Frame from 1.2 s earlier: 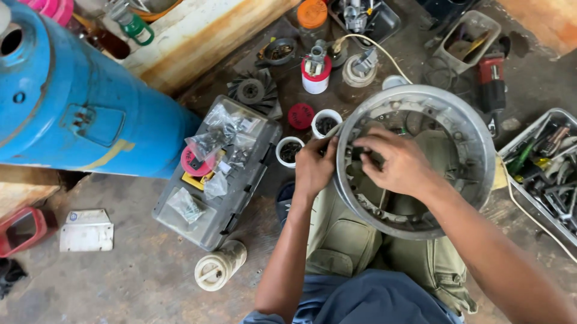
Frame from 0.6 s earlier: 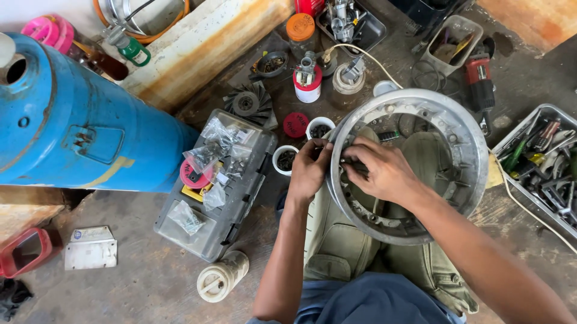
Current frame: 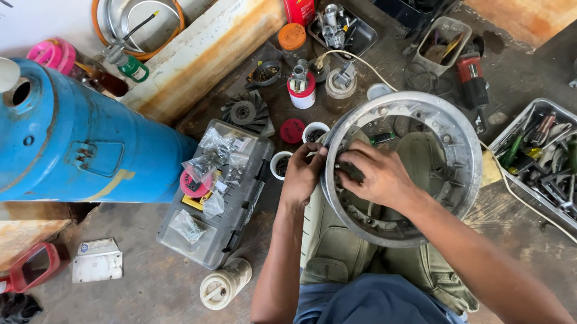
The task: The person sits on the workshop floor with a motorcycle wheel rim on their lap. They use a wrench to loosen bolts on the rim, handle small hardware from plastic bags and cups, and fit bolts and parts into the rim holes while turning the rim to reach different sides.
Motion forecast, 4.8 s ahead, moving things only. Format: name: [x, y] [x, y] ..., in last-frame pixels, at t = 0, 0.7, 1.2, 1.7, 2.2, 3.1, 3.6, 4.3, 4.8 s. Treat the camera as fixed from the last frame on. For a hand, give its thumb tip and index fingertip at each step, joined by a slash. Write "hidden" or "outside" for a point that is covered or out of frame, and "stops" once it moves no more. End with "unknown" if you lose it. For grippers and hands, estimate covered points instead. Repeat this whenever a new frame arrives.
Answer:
silver metal wheel rim: [402, 169] [406, 166] [418, 166] [444, 158] [449, 159] [402, 156] [392, 160] [381, 166] [394, 158]
left hand: [325, 147]/[326, 149] [329, 139]/[331, 142] [345, 132]/[345, 139] [462, 161]/[461, 128] [450, 147]/[458, 127] [331, 164]/[327, 175] [303, 183]/[310, 171] [269, 188]/[289, 196] [237, 198]/[249, 195]
right hand: [340, 169]/[342, 161] [351, 165]/[350, 155] [364, 159]/[369, 148] [454, 146]/[466, 122] [450, 146]/[467, 129] [349, 155]/[347, 144] [350, 166]/[346, 153] [345, 158]/[343, 152] [361, 220]/[376, 196]

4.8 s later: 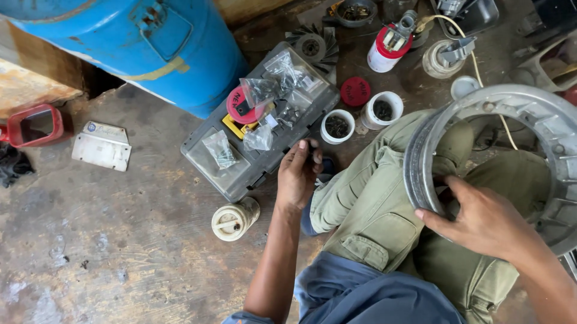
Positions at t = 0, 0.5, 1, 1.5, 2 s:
silver metal wheel rim: [500, 173] [576, 132] [564, 153] [507, 168] outside
left hand: [302, 143]/[316, 145] [400, 106]/[415, 99] [445, 67]/[449, 70] [427, 65]/[438, 73] [496, 109]/[484, 122]
right hand: [426, 219]/[449, 202] [550, 171]/[557, 159] [500, 162]/[514, 160] [454, 167]/[468, 171] [474, 165]/[497, 165]

